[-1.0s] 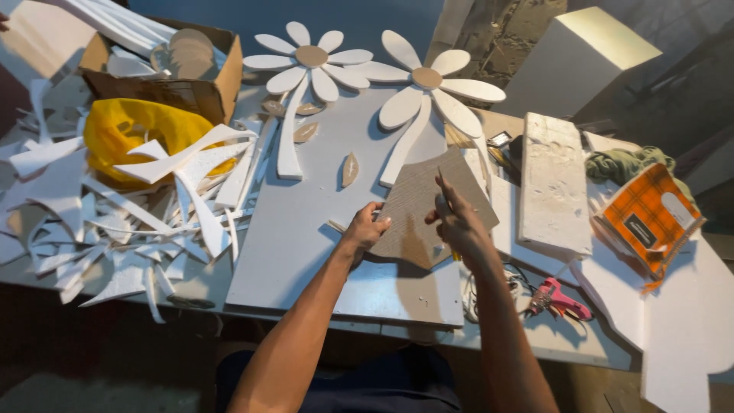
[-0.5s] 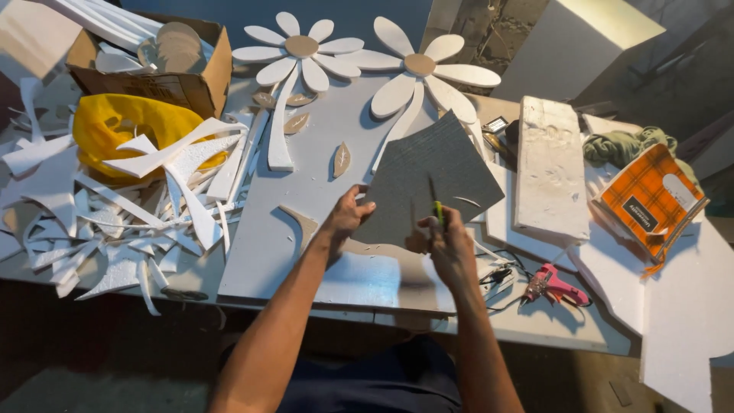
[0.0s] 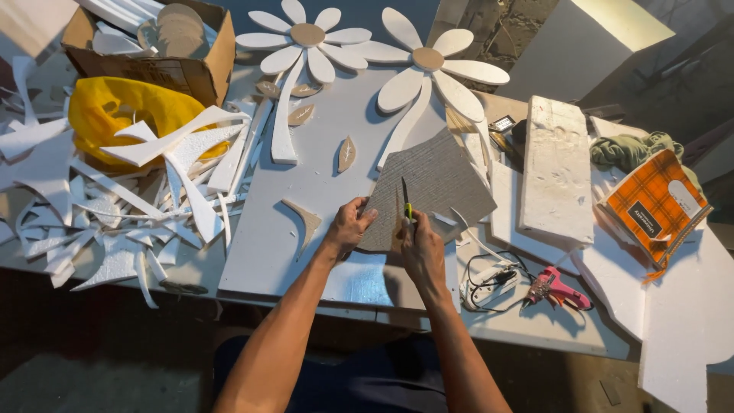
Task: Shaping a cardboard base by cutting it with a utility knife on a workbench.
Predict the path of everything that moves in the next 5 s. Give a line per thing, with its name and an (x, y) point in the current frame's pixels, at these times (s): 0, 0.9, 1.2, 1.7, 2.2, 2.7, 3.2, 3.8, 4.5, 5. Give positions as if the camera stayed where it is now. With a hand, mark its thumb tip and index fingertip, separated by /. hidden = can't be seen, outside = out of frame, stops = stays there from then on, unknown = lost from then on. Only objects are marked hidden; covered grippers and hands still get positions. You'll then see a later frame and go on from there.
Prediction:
yellow utility knife: (408, 208) (391, 202) (389, 195) (389, 200) (389, 200) (387, 204) (386, 216) (384, 233) (392, 235) (391, 241)
right hand: (403, 223)/(404, 216) (388, 217)/(391, 218) (387, 210)/(389, 211) (390, 214)/(393, 217) (390, 213)/(391, 219) (388, 215)/(391, 224) (387, 223)/(388, 238) (385, 244)/(385, 257) (395, 245)/(393, 253) (391, 252)/(392, 260)

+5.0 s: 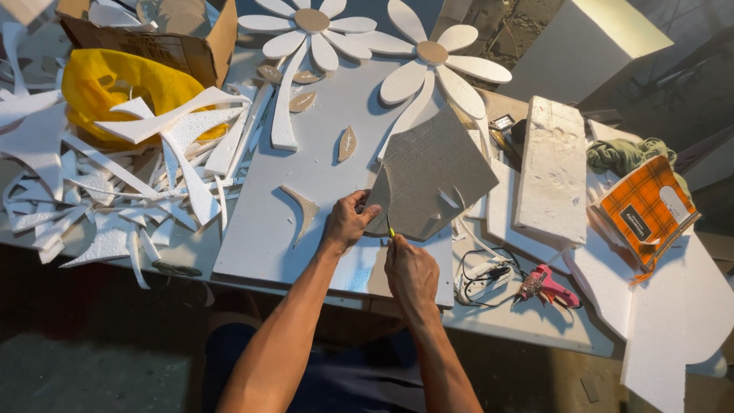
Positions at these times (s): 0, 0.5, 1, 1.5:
brown cardboard sheet: (434, 172) (430, 173) (433, 180) (438, 192)
yellow utility knife: (391, 232) (393, 236) (392, 237) (442, 208)
left hand: (382, 207)/(377, 197) (377, 205)/(370, 193) (381, 204)/(371, 192) (387, 212)/(389, 183)
right hand: (391, 243)/(391, 251) (397, 251)/(396, 254) (395, 250)/(393, 253) (438, 223)/(440, 218)

